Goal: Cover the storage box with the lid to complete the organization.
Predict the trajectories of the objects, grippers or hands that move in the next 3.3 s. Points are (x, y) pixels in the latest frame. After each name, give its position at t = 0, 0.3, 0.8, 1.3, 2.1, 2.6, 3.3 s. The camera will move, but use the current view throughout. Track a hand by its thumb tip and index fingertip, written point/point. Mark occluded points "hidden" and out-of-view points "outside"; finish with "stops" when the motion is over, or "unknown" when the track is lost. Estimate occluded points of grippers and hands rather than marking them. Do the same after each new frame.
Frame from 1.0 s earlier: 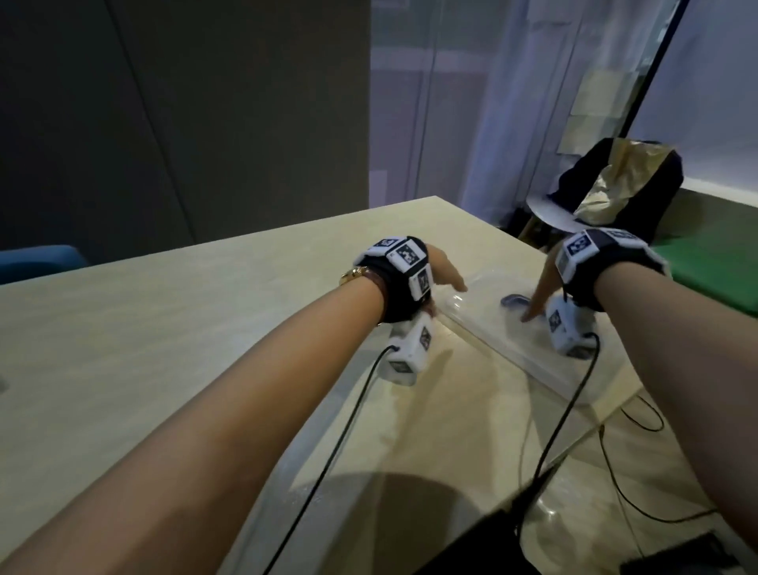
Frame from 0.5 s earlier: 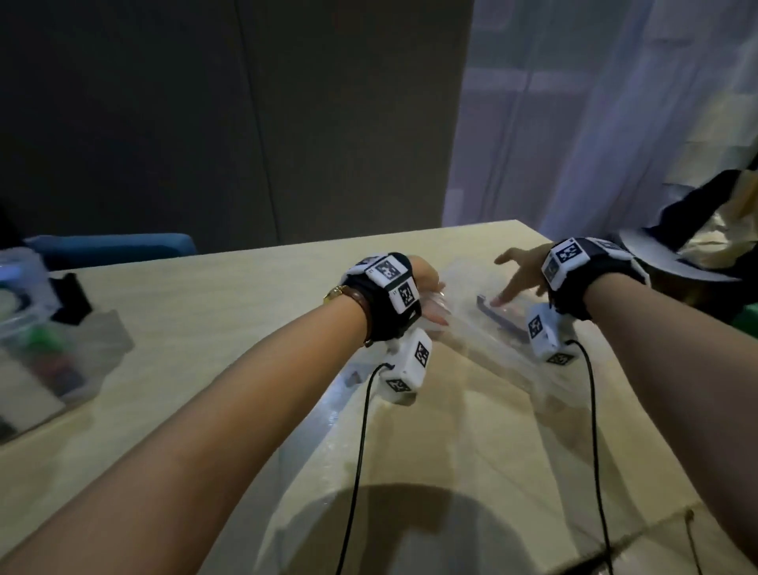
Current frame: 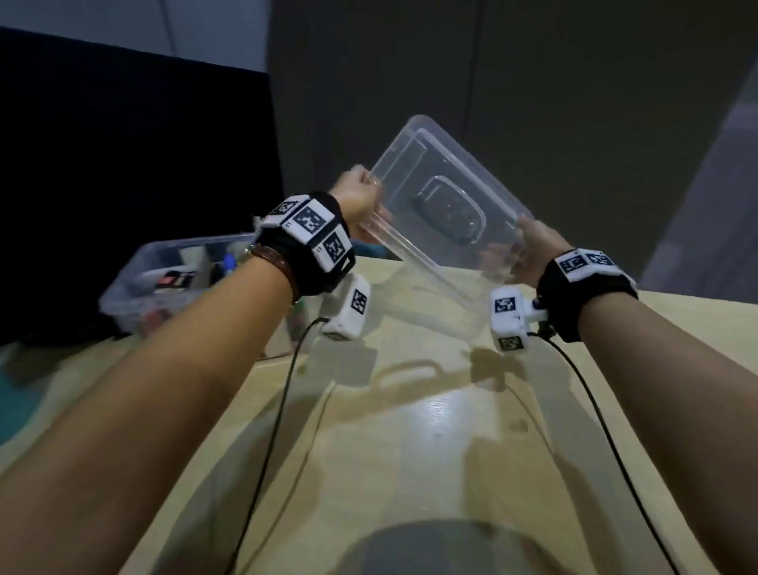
clear plastic lid with black handle: (448, 211) (342, 175) (235, 202) (221, 253) (221, 263) stops
left hand: (381, 175)/(387, 190) (260, 121)/(294, 153) (152, 204)/(161, 201) (134, 262)/(136, 266) (149, 264)/(136, 243) (141, 271)/(123, 242) (144, 276)/(124, 273)
right hand: (517, 212)/(497, 231) (458, 135)/(409, 141) (309, 207)/(305, 204) (293, 238)/(291, 237) (293, 247)/(296, 228) (287, 247)/(284, 225) (299, 245)/(305, 246)

